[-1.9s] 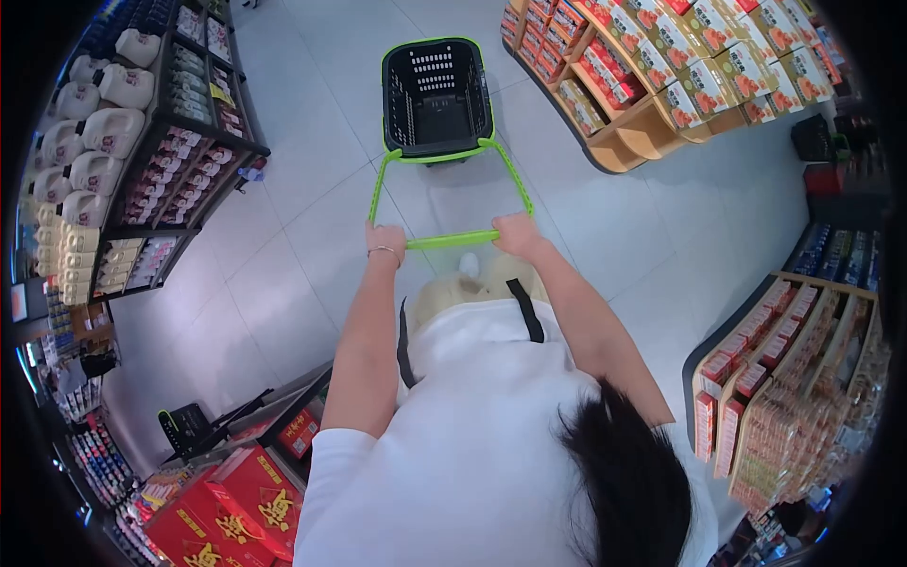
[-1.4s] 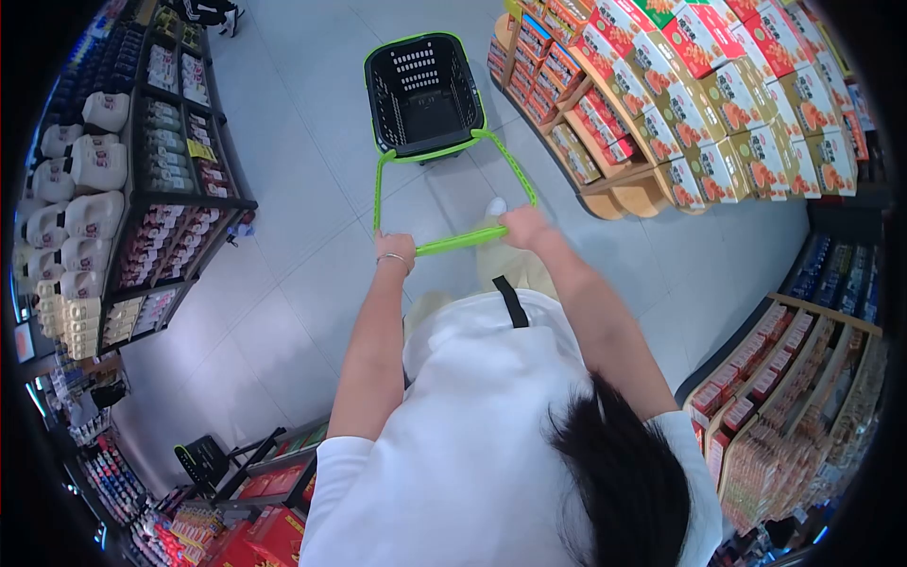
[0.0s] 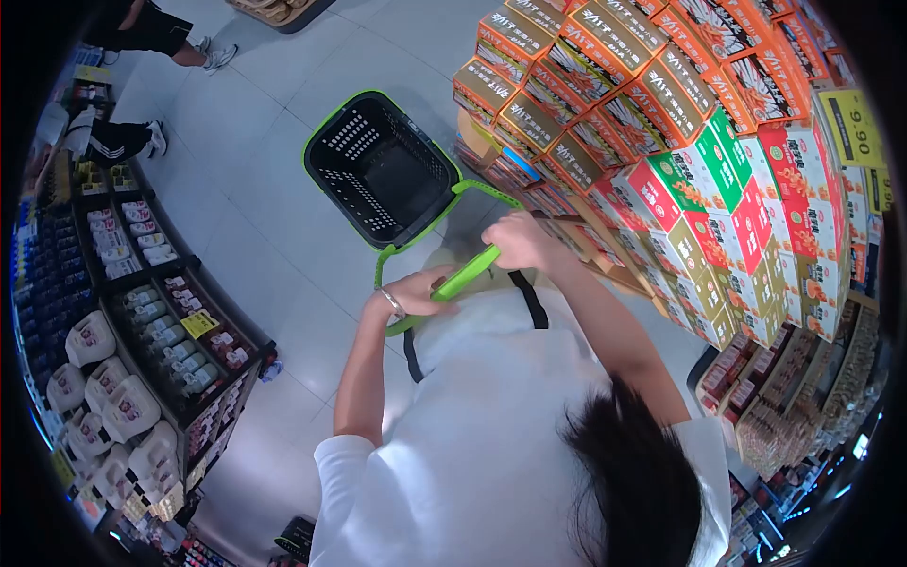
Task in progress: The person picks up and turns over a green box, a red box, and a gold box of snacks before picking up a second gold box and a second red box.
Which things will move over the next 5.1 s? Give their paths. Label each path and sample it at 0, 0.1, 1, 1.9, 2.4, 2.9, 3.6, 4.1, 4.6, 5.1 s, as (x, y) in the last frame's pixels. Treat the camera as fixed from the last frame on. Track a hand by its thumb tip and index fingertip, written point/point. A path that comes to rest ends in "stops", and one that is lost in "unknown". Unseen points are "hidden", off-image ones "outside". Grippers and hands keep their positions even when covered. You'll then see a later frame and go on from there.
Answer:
black shopping basket with green handle: (380, 170) (380, 169) (385, 159) (382, 153) (378, 149) (374, 146) stops
green and white snack box: (683, 180) (683, 180) (683, 180) (683, 180) (683, 180) (683, 180) (696, 182) (687, 194) (669, 201) (634, 202)
left hand: (451, 311)/(463, 279) (465, 293)/(473, 257) (524, 188)/(507, 174) (501, 159)/(493, 135) (503, 150)/(492, 126) (499, 142)/(490, 118) stops
right hand: (501, 255)/(500, 250) (496, 249)/(493, 244) (588, 152)/(588, 134) (606, 50)/(629, 25) (654, 69)/(679, 45) (697, 155)/(731, 144) (696, 162)/(731, 146) (694, 178)/(728, 162) (696, 194)/(725, 174) (662, 195)/(689, 158)

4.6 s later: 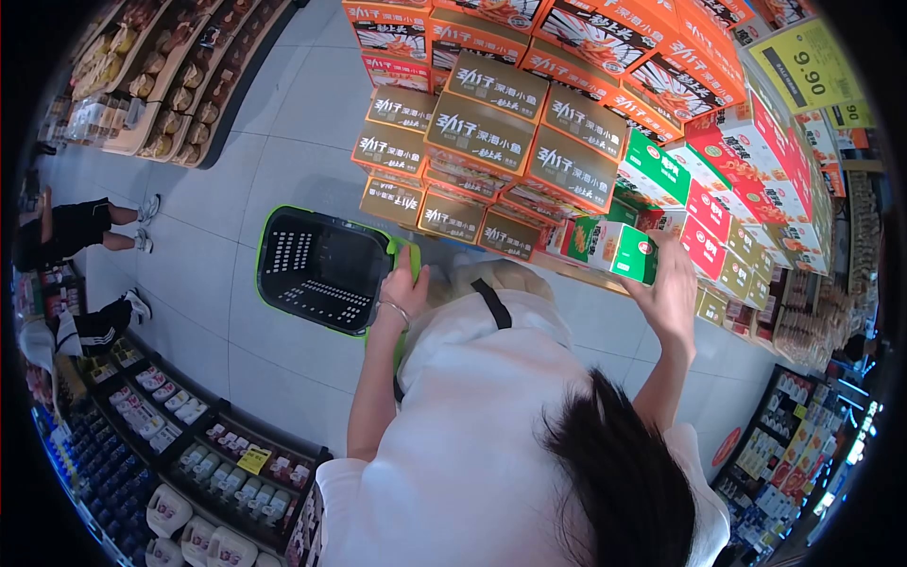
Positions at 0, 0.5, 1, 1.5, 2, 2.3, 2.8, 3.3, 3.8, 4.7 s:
black shopping basket with green handle: (326, 271) (326, 269) (329, 276) (344, 283) stops
green and white snack box: (609, 247) (565, 272) (478, 283) (433, 270) (437, 268) (438, 272) (452, 259) (576, 274) (626, 246) (630, 223)
left hand: (426, 270)/(404, 247) (427, 274)/(407, 247) (424, 294)/(405, 262) (424, 305)/(430, 290) (399, 278)/(411, 259) (400, 284)/(407, 269) (373, 269)/(411, 255) (431, 261)/(452, 252) (443, 267)/(457, 261) (445, 277)/(446, 263)
right hand: (625, 271)/(654, 235) (587, 298)/(605, 244) (506, 303)/(510, 242) (457, 289)/(460, 230) (422, 261)/(439, 223) (417, 261)/(428, 230) (440, 271)/(460, 220) (578, 291)/(608, 245) (627, 270)/(662, 239) (634, 249)/(658, 208)

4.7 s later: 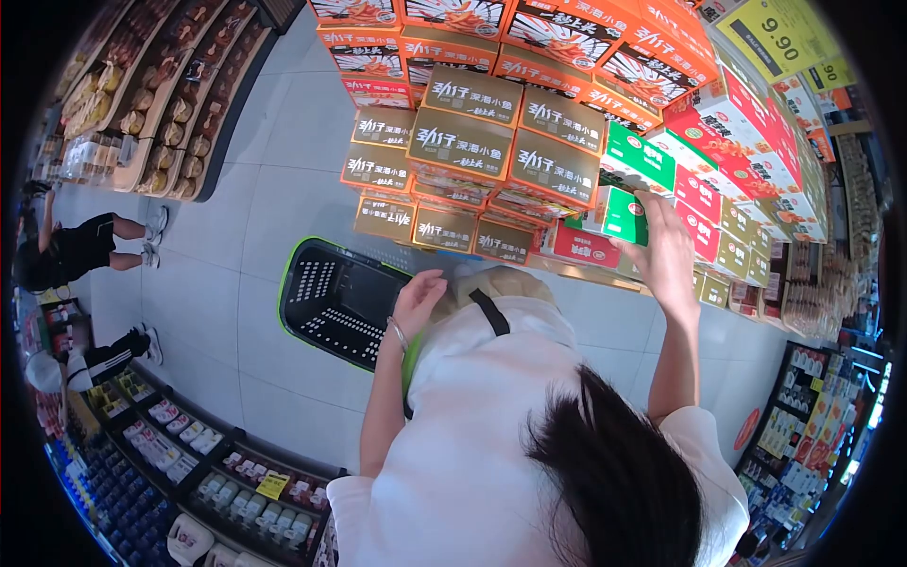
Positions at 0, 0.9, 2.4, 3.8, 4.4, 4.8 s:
green and white snack box: (616, 214) (623, 195) (623, 191) (635, 198) stops
left hand: (442, 288)/(442, 273) (437, 284)/(437, 276) (440, 289)/(442, 278) (448, 301)/(448, 292) (435, 288)/(438, 286) (430, 292)/(437, 287)
right hand: (623, 240)/(642, 195) (628, 229)/(642, 177) (631, 224)/(650, 177) (550, 254)/(561, 223) stops

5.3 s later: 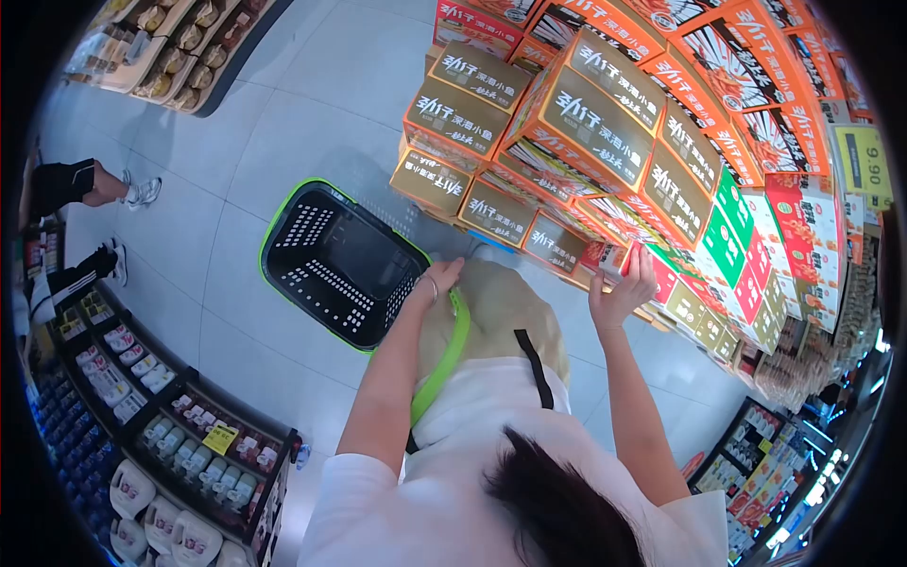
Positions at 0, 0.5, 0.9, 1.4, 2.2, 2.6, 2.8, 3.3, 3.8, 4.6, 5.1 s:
black shopping basket with green handle: (344, 264) (346, 272) (361, 277) (403, 285) (463, 305) (457, 309) (452, 310) (473, 338) stops
red and white snack box: (641, 272) (641, 272) (641, 272) (641, 272) (641, 272) (639, 273) (639, 273) (637, 276) (634, 282) (617, 319) (614, 326)
left hand: (462, 260)/(458, 274) (469, 292)/(475, 306) (485, 294)/(490, 316) (532, 290)/(529, 314) (560, 285)/(556, 308) (542, 274)/(541, 298) (539, 270)/(538, 294) (552, 283)/(551, 298) (584, 293)/(583, 292) (600, 289)/(595, 282) (610, 326)/(605, 301)
right hand: (604, 270)/(637, 249) (607, 278)/(640, 257) (612, 277)/(642, 254) (661, 314)/(684, 280) (652, 299)/(670, 277) (647, 299)/(674, 277) (645, 300)/(673, 275) (643, 301)/(673, 274) (643, 305)/(670, 279) (657, 337)/(661, 304) (648, 331)/(651, 301)

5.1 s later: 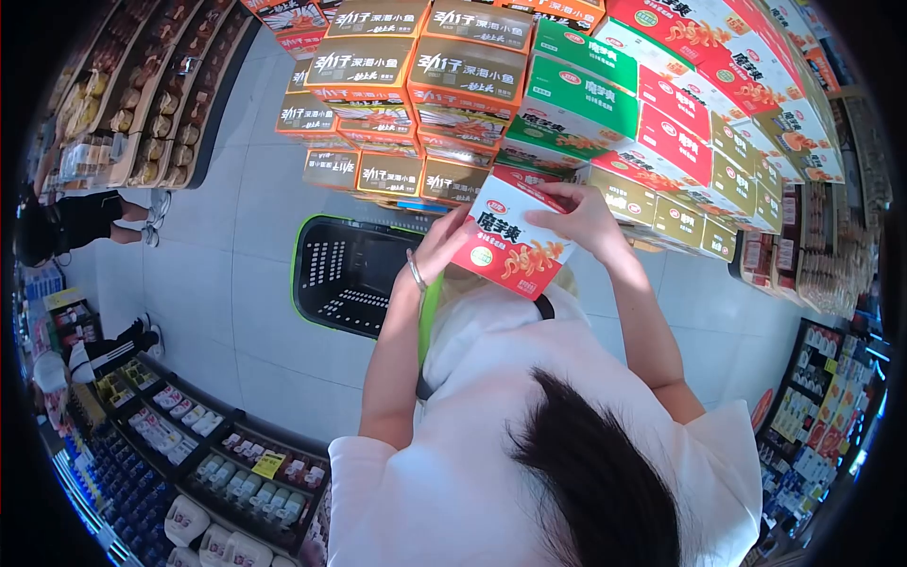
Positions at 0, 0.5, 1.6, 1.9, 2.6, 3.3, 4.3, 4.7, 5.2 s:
red and white snack box: (516, 234) (514, 235) (517, 241) (519, 244) (516, 245) (517, 244) (526, 186) (529, 180) (526, 177)
left hand: (477, 226)/(485, 209) (471, 217)/(486, 210) (476, 240)/(481, 209) (480, 253)/(487, 210) (472, 259)/(481, 214) (472, 234)/(486, 207) (474, 232)/(483, 240) (478, 235)/(484, 223) (472, 234)/(477, 237)
right hand: (529, 218)/(539, 191) (531, 217)/(539, 197) (532, 218)/(536, 210) (537, 220)/(540, 213) (532, 225)/(534, 217) (539, 227)/(544, 212) (528, 210)/(553, 171) (530, 199)/(554, 160) (537, 195)/(551, 152)

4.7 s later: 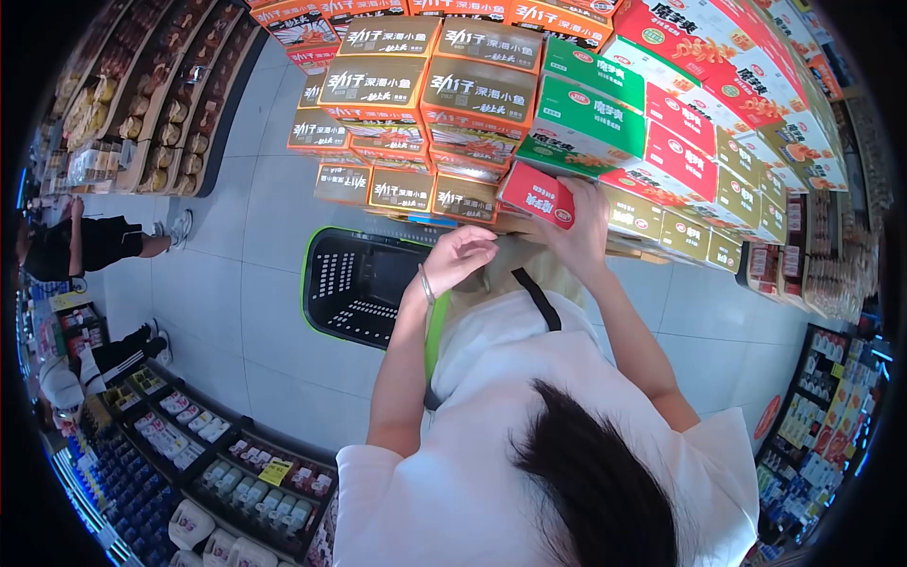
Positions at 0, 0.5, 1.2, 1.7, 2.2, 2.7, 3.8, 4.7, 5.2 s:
left hand: (489, 252)/(494, 240) (484, 251)/(488, 254) (364, 232)/(461, 211) (367, 232)/(463, 211) (373, 240)/(459, 213) (349, 240)/(456, 210) (346, 318)/(485, 258) (348, 230)/(407, 184) (346, 233)/(407, 182)

